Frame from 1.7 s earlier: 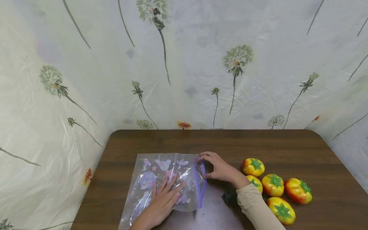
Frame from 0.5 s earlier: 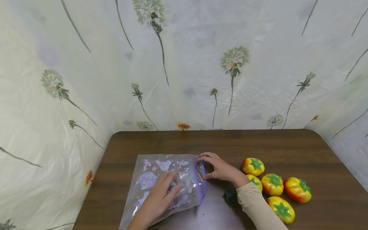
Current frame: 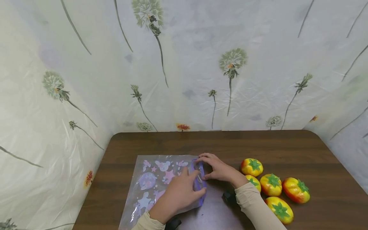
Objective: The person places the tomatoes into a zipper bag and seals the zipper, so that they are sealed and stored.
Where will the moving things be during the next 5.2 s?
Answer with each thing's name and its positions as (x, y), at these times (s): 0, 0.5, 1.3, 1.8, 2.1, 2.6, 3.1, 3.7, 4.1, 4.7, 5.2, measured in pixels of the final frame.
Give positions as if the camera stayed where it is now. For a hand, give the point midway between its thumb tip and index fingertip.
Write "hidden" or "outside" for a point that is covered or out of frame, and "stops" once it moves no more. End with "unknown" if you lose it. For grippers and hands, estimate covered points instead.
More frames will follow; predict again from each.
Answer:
left hand: (209, 177) (204, 191) (195, 186) (194, 188) stops
right hand: (206, 168) (206, 168) (205, 169) (205, 169) (206, 170) (206, 169) (218, 176) (256, 195) (277, 200) (278, 204) (273, 202)

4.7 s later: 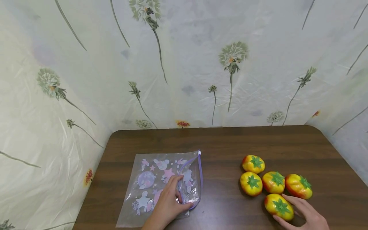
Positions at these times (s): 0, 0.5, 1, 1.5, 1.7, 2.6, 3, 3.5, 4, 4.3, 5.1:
yellow-red tomato: (279, 206) (274, 205) (259, 202) (241, 196) (232, 192) (201, 177) (197, 177) (193, 175) (191, 174) (186, 172) (177, 169)
right hand: (279, 202) (274, 199) (263, 199) (246, 193) (237, 188) (207, 174) (203, 174) (198, 173) (198, 171) (196, 171) (192, 168)

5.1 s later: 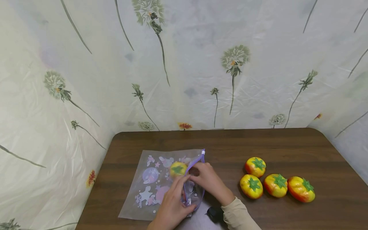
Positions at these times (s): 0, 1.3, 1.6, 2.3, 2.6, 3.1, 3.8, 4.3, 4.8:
yellow-red tomato: (179, 170) hidden (170, 166) (172, 168) stops

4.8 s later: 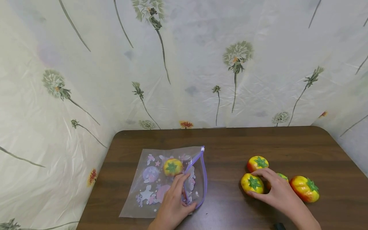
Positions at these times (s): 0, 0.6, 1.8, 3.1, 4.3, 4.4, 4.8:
yellow-red tomato: (252, 184) (250, 183) (239, 184) (211, 177) (192, 171) stops
right hand: (253, 181) (254, 181) (244, 182) (219, 175) (198, 170) stops

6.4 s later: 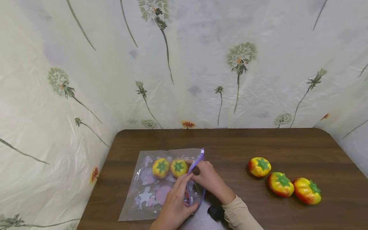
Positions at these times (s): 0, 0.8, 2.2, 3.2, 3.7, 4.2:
right hand: (193, 165) (189, 164) (197, 168) (229, 162) (253, 155) (260, 159)

